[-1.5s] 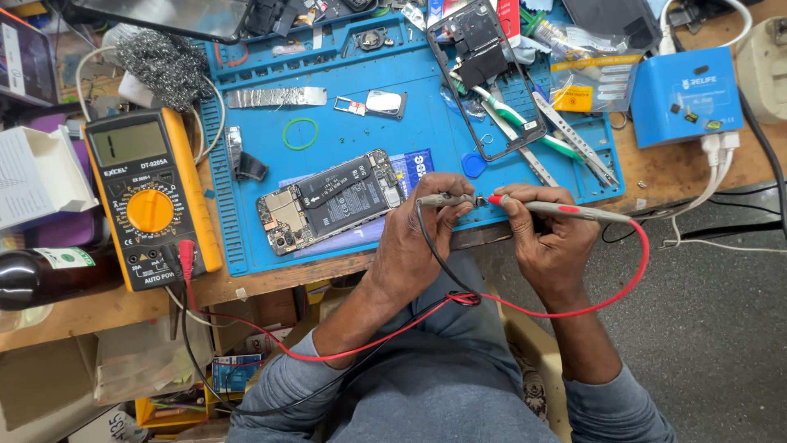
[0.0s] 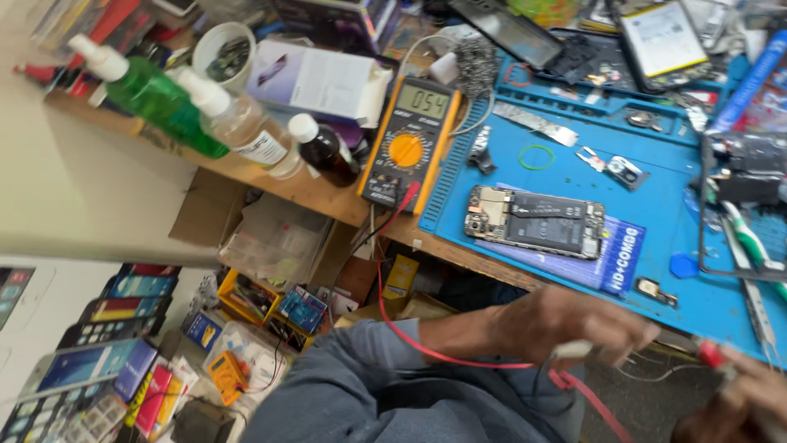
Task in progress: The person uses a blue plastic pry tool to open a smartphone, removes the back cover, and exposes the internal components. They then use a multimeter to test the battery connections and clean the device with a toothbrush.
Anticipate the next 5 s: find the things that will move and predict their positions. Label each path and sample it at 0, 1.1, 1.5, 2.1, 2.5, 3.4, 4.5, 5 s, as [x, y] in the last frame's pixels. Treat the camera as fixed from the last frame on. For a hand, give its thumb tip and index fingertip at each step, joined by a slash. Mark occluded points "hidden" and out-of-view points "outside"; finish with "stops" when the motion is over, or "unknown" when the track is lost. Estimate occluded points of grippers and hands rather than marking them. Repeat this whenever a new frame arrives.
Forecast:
opened smartphone with exposed battery: [535, 221] [535, 221] [533, 221] [562, 235] stops
red multimeter probe: [732, 369] [596, 355] [504, 254] [595, 251] [539, 263] [538, 265] [606, 267] [607, 255]
black multimeter probe with grey handle: [580, 348] [377, 334] [415, 279] [446, 260] [469, 261] [470, 272] [422, 226] [433, 213]
left hand: [603, 358]/[614, 348] [418, 307]/[405, 306] [436, 269]/[447, 258] [465, 265]/[479, 216] [466, 267]/[486, 224] [457, 274]/[476, 257] [410, 251]/[431, 209] [450, 214]/[454, 200]
right hand: [722, 357]/[715, 345] [577, 318]/[581, 304] [480, 248]/[480, 222] [549, 269]/[580, 219] [502, 283]/[519, 234] [507, 279]/[521, 237] [576, 245]/[572, 229] [583, 234]/[586, 214]

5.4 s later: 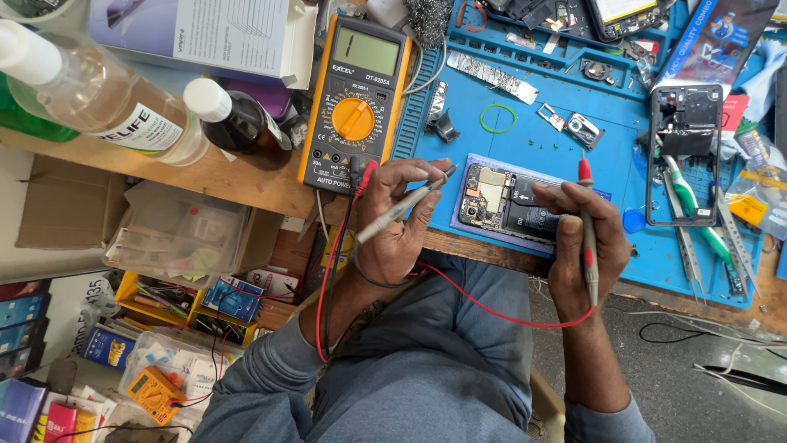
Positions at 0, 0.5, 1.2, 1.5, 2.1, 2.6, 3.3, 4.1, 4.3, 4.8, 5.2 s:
red multimeter probe: [588, 230] [605, 242] hidden hidden hidden hidden hidden hidden hidden hidden hidden
left hand: [437, 195]/[425, 175] [440, 197]/[440, 183] [319, 247]/[322, 241] [329, 321]/[335, 308] [493, 237]/[522, 158] [481, 236]/[499, 168] [483, 234]/[492, 177] [485, 235]/[490, 178] [485, 235]/[491, 177] [483, 233]/[503, 188] [481, 230]/[501, 190]
right hand: [568, 215]/[570, 189] [591, 246]/[597, 194] [404, 289]/[396, 275] [600, 291]/[605, 287] [618, 278]/[628, 267] [542, 233]/[550, 189] [511, 243]/[524, 192] [509, 245]/[525, 198] [505, 246]/[524, 196] [501, 247]/[526, 192] [508, 243]/[530, 190]

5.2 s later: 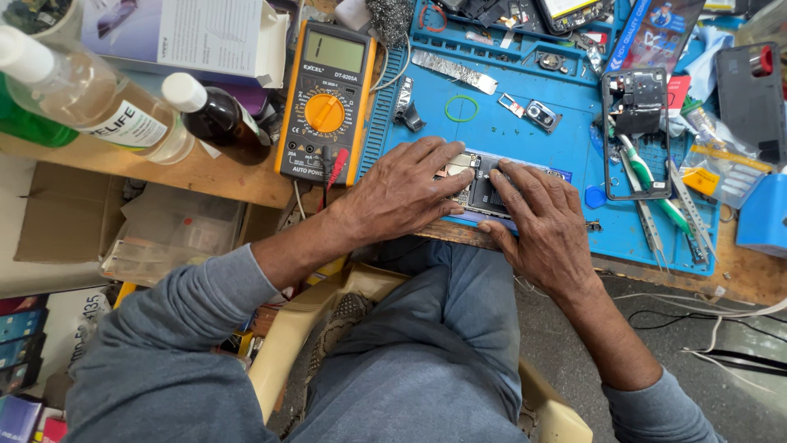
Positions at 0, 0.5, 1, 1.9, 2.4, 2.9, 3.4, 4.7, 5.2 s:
left hand: [454, 214]/[469, 174] [455, 214]/[471, 160] [455, 213]/[469, 161] [457, 214]/[460, 155] [459, 214]/[462, 158] [456, 213]/[459, 158] [483, 241]/[504, 172] [518, 233]/[537, 183] [520, 238]/[535, 185]
right hand: [481, 226]/[498, 173] [488, 196]/[490, 160] [492, 191]/[491, 159] [491, 189]/[477, 162] [491, 182]/[478, 161] [492, 186]/[480, 161] [593, 221]/[589, 193] [561, 224]/[558, 193] [564, 222]/[563, 192]

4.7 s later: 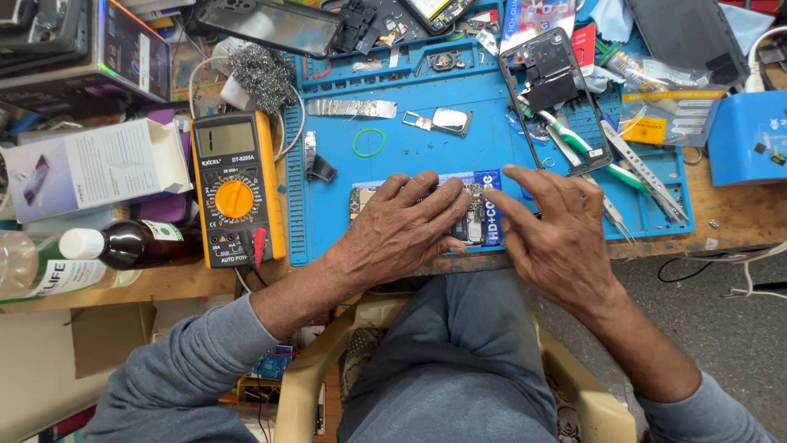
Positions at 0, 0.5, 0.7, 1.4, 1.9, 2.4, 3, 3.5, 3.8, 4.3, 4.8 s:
left hand: [461, 249]/[464, 192] [466, 253]/[465, 194] [465, 253]/[464, 194] [461, 251]/[462, 186] [432, 250]/[427, 179] [465, 206]/[455, 184] [468, 204]/[457, 188] [471, 200]/[460, 188] [468, 204]/[459, 188] [466, 203]/[460, 189] [475, 194]/[464, 183]
right hand: [508, 223]/[491, 194] [510, 221]/[495, 193] [519, 220]/[497, 196] [534, 203]/[523, 184] [481, 188]/[478, 174] [481, 194]/[472, 180] [484, 195]/[474, 182] [481, 192]/[474, 179] [482, 194]/[473, 179] [482, 194]/[476, 177] [484, 210]/[478, 173]

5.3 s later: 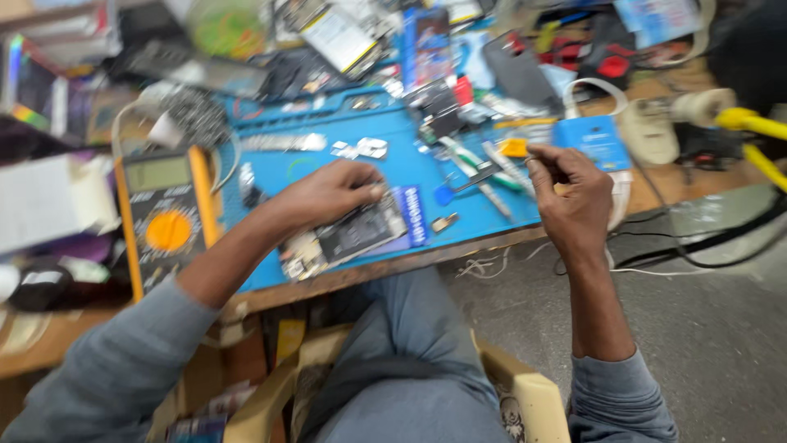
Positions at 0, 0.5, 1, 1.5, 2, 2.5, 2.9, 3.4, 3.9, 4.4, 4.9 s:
opened smartphone with exposed battery: [344, 236] [389, 283] [410, 321] [404, 336] [394, 350] [393, 352] [400, 329] [407, 313] [403, 320] [410, 317] [422, 334]
green and white toothbrush: [477, 164] [485, 168] [496, 143] [542, 169] [480, 308] [479, 292] [474, 291] [438, 334] [444, 324] [447, 342] [509, 311]
left hand: [386, 193]/[385, 197] [369, 223]/[386, 219] [395, 272]/[404, 265] [397, 290]/[407, 280] [392, 306]/[401, 297] [389, 307]/[398, 299] [392, 316]/[395, 302] [404, 322]/[399, 308] [405, 322]/[394, 315] [405, 324]/[395, 315] [409, 325]/[403, 317]
right hand: [528, 162]/[527, 146] [510, 174]/[512, 165] [525, 152]/[528, 150] [581, 205]/[576, 201] [513, 313]/[493, 287] [499, 307]/[480, 277] [505, 325]/[486, 296] [468, 369]/[455, 337] [465, 366]/[449, 336] [480, 363]/[465, 331] [521, 327]/[519, 303]

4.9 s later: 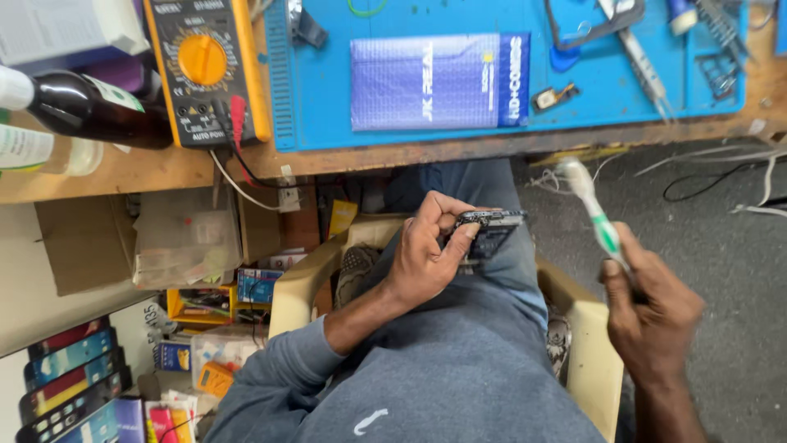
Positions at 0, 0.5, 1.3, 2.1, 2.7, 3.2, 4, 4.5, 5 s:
opened smartphone with exposed battery: [484, 236] [462, 177] [426, 85] [425, 84] [425, 89] [428, 86] [445, 104] [442, 171] [463, 185]
green and white toothbrush: [603, 230] outside [726, 12] stops
small black loudspeaker module: [555, 96] [555, 96] [583, 92] [515, 73] [492, 94] [491, 84] hidden hidden hidden
left hand: [471, 224]/[465, 214] outside/[526, 407] [490, 60]/[496, 39] [481, 85]/[484, 29] [464, 125]/[471, 51] [461, 128]/[473, 51] [481, 137]/[485, 25] [489, 120]/[485, 109] [506, 99]/[511, 104]
right hand: [611, 252]/[621, 223] [780, 25]/outside [589, 98]/[594, 82] [518, 60]/[515, 31] [496, 86]/[487, 56] [486, 100]/[486, 55] [508, 112]/[500, 99] [513, 131]/[506, 112] [524, 137]/[509, 132]

